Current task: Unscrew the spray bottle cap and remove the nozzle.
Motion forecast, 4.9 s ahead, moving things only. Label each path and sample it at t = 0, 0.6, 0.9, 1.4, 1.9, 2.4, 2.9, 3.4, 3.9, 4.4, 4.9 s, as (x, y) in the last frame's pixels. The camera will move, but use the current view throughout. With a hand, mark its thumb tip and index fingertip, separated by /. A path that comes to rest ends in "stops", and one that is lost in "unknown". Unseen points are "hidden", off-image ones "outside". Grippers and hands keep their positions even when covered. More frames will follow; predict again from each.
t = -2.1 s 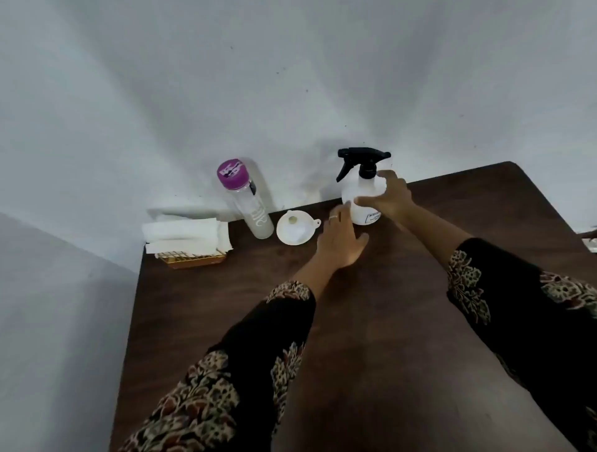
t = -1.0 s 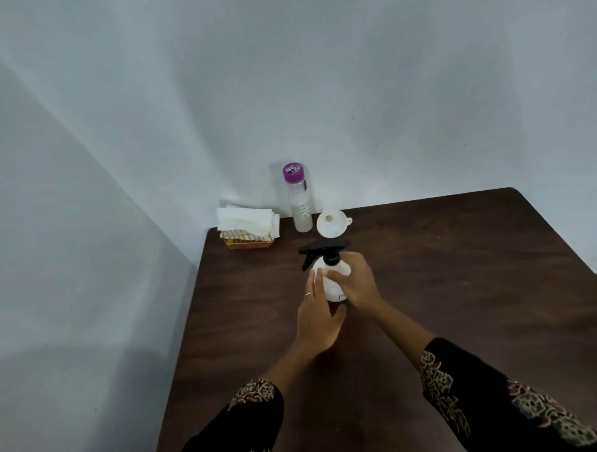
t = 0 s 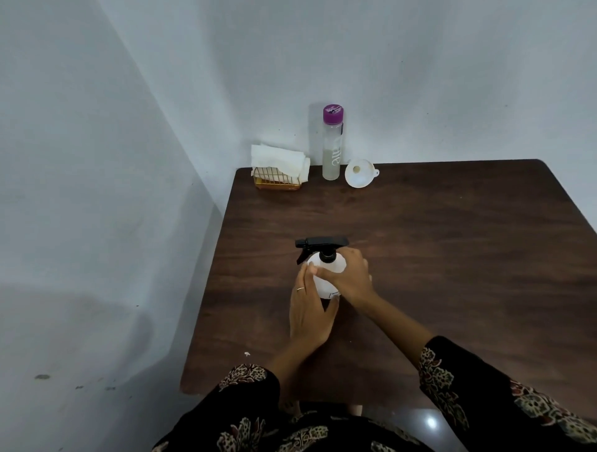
black spray nozzle with tube: (323, 246) (327, 247) (327, 249) (327, 250) (327, 251) (328, 251) (333, 237) (367, 175) (404, 114) (382, 206) (372, 261)
left hand: (339, 292)/(310, 261) (337, 268)/(340, 262) (347, 269)/(334, 268) (335, 272)/(336, 266) (340, 272)/(330, 264) (330, 273)/(325, 271) (342, 267)/(333, 258) (343, 270)/(323, 249) stops
right hand: (310, 265)/(325, 253) (323, 257)/(333, 248) (319, 261)/(329, 240) (318, 258)/(333, 238) (318, 259)/(338, 241) (323, 260)/(325, 242) (329, 249)/(334, 230) (352, 190)/(369, 167) (379, 128)/(405, 113) (375, 219)/(388, 223) (367, 272)/(382, 276)

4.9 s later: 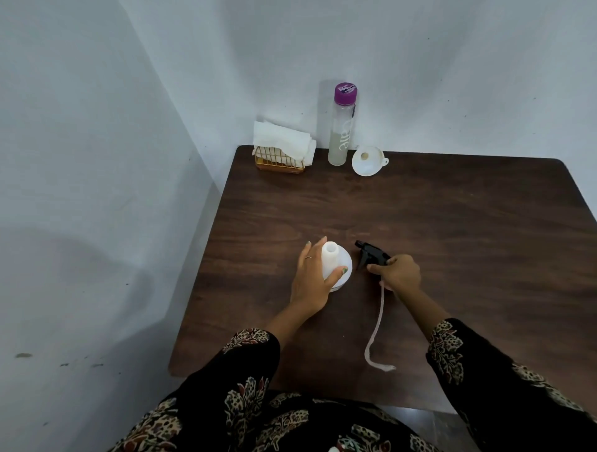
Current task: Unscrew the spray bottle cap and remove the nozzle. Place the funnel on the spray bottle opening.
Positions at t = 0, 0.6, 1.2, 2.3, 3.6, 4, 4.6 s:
white spray bottle body: (336, 265) (335, 265) (327, 274) stops
white funnel: (368, 160) (368, 160) (368, 160) (362, 183) (336, 226) (334, 236) (334, 238)
left hand: (344, 264)/(323, 236) (342, 269)/(324, 237) (303, 224)/(301, 210) (356, 181)/(354, 177) (335, 248)/(328, 242) (331, 253)/(324, 248) (309, 277)/(305, 239)
right hand: (367, 267)/(382, 273) (368, 256)/(387, 263) (412, 219)/(426, 197) (378, 172)/(374, 163) (356, 209)/(348, 196) (353, 219)/(346, 207) (390, 187)/(379, 191)

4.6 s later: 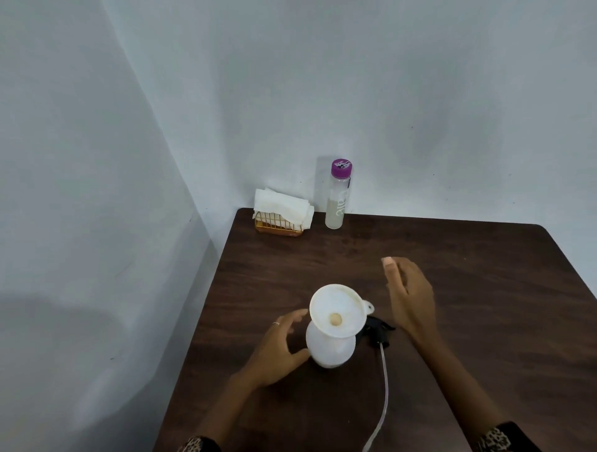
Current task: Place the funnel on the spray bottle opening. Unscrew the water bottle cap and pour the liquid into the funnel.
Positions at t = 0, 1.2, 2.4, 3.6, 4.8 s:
clear water bottle: hidden (343, 212) (332, 236) (332, 242) (331, 233)
purple bottle cap: hidden (346, 180) (343, 187) (342, 208) (426, 274)
left hand: (311, 350)/(306, 308) (356, 206)/(339, 193) (348, 221)/(332, 190) (350, 234)/(335, 200) (349, 240)/(331, 216)
right hand: (390, 260)/(380, 262) (333, 189)/(348, 175) (295, 158)/(316, 175) (324, 200)/(345, 203) (397, 266)/(420, 266)

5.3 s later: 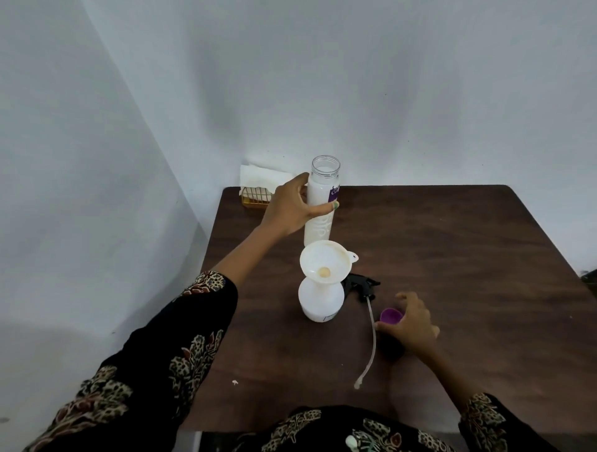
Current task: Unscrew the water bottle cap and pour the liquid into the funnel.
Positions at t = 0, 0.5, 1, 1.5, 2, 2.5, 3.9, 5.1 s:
clear water bottle: (321, 202) (333, 192) (351, 192) (368, 219) (375, 231) (377, 228) (379, 225) (381, 225)
left hand: (339, 204)/(321, 188) (353, 191)/(332, 173) (359, 199)/(348, 169) (310, 241)/(314, 243) stops
right hand: (372, 322)/(394, 301) (345, 219)/(372, 189) (330, 198)/(344, 176) (354, 236)/(361, 214) (360, 246)/(360, 223) (366, 245)/(360, 222) (376, 240)/(361, 215) (375, 240)/(363, 216)

